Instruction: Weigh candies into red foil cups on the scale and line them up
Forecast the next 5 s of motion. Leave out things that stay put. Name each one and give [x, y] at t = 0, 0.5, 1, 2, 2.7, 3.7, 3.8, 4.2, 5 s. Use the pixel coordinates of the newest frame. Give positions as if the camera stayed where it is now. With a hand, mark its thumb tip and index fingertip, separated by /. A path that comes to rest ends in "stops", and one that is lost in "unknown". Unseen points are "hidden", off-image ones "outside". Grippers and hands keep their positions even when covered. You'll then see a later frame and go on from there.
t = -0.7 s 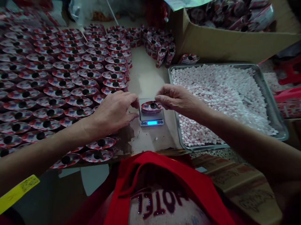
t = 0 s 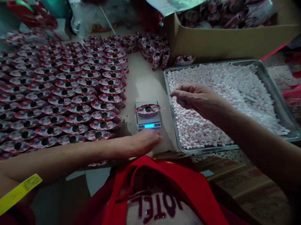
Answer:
red foil cup: [148, 111] [148, 111] [148, 111] [148, 111] [148, 111] [138, 50] [136, 47] [134, 54] [135, 48]
red foil cup: hidden hidden hidden hidden hidden [150, 53] [150, 47] [144, 49] [147, 108]
left hand: [153, 143]/[154, 148] [154, 107]/[153, 106] [125, 85]/[123, 86] [129, 100]/[129, 95] [139, 111]/[140, 96] [135, 55]/[138, 50] [133, 51]/[136, 46] [128, 53]/[135, 49] [133, 50]/[138, 45]
right hand: [168, 92]/[175, 99] [174, 92]/[177, 101] [159, 102]/[155, 102] [149, 108]/[142, 111] [192, 77]/[193, 70] [155, 53]/[153, 54] [153, 47]/[152, 49] [146, 53]/[146, 52] [153, 110]/[156, 113]

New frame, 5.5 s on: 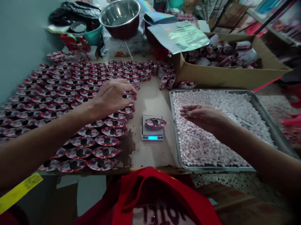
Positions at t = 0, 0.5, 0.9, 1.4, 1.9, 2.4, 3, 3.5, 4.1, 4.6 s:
red foil cup: [155, 123] [155, 123] [155, 123] [159, 119] [204, 97] [159, 116] [155, 124] stops
left hand: [136, 98]/[138, 95] [140, 120]/[144, 113] [144, 125]/[150, 112] [160, 122]/[163, 116] [198, 107]/[204, 108] [164, 121]/[159, 113] [136, 115]/[136, 105] [138, 113]/[138, 104] [144, 120]/[146, 108] [144, 120]/[146, 108]
right hand: [184, 116]/[181, 109] [161, 116]/[161, 114] [157, 122]/[159, 120] [180, 118]/[178, 113] [202, 106]/[199, 102] [197, 111]/[198, 110] [166, 115]/[166, 114] [160, 114]/[160, 113] [156, 126]/[151, 121] unknown

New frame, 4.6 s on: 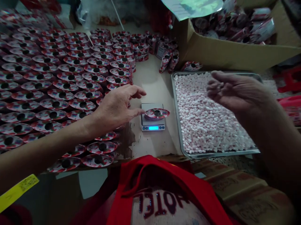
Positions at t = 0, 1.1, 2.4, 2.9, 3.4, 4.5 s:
red foil cup: [157, 114] [157, 114] [144, 56] [143, 59] stops
red foil cup: hidden hidden [151, 35] [143, 8] [154, 114] [156, 113]
left hand: [144, 111]/[146, 96] [146, 121]/[150, 107] [136, 57]/[143, 51] [110, 49]/[108, 41] [127, 112]/[129, 104] [145, 119]/[145, 108]

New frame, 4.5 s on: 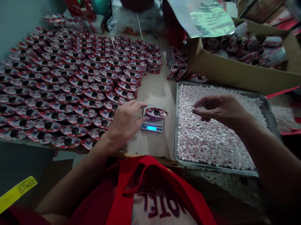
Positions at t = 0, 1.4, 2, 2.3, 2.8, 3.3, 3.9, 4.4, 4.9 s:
red foil cup: [156, 113] [156, 113] [155, 114] [153, 114] [161, 115] [156, 67] [152, 71] stops
red foil cup: [174, 71] [174, 71] [174, 71] [174, 71] [174, 71] [174, 71] [162, 98] [153, 112] [153, 112]
left hand: [145, 117]/[147, 106] [144, 114]/[147, 104] [150, 118]/[153, 107] [150, 118]/[153, 107] [157, 119]/[161, 113] [157, 67]/[161, 64] [157, 96]/[168, 93] [132, 117]/[142, 104] [116, 104]/[121, 93]
right hand: [189, 112]/[193, 111] [175, 115]/[175, 113] [162, 114]/[161, 115] [159, 112]/[151, 113] [167, 100]/[170, 101] [200, 93]/[190, 100] [207, 106]/[201, 106] [173, 116]/[171, 112] [165, 107]/[158, 109]

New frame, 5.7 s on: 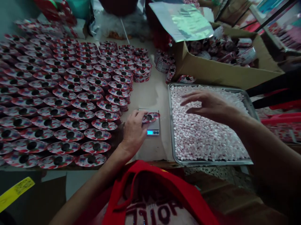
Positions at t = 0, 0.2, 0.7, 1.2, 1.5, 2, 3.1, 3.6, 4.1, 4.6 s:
red foil cup: [150, 117] [158, 115] [208, 100] [162, 106] [150, 116] [149, 115] [150, 117] [148, 117] [181, 101] [179, 100]
left hand: [146, 121]/[148, 114] [150, 116]/[156, 109] [196, 104]/[201, 105] [164, 113]/[160, 104] [147, 123]/[148, 109] [130, 98]/[131, 88] [141, 123]/[146, 112] [141, 122]/[145, 113] [171, 106]/[181, 105] [172, 105]/[180, 101]
right hand: [183, 110]/[179, 106] [189, 101]/[186, 102] [201, 100]/[203, 95] [195, 106]/[197, 101] [174, 104]/[175, 104] [165, 110]/[163, 106] [178, 114]/[174, 111] [145, 144]/[141, 144] [185, 108]/[184, 106] [181, 111]/[183, 102]

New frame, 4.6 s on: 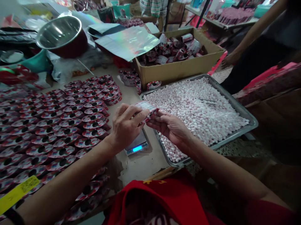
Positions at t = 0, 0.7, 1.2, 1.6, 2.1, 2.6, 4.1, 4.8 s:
red foil cup: [148, 111] [145, 114] [147, 111] [146, 111] [127, 104] [117, 102] [115, 105] [115, 105]
red foil cup: [138, 86] [138, 86] [138, 86] [138, 86] [138, 86] [139, 89] [132, 134] [135, 121]
left hand: [143, 118]/[148, 112] [141, 115]/[144, 112] [147, 115]/[145, 112] [150, 114]/[144, 111] [131, 108]/[126, 105] [114, 101]/[110, 96] [120, 136]/[117, 127] [137, 125]/[137, 119]
right hand: [154, 120]/[151, 112] [151, 116]/[149, 110] [148, 108]/[157, 108] [148, 105]/[147, 106] [165, 102]/[163, 100] [136, 87]/[139, 87] [172, 116]/[171, 116] [166, 109]/[166, 106]

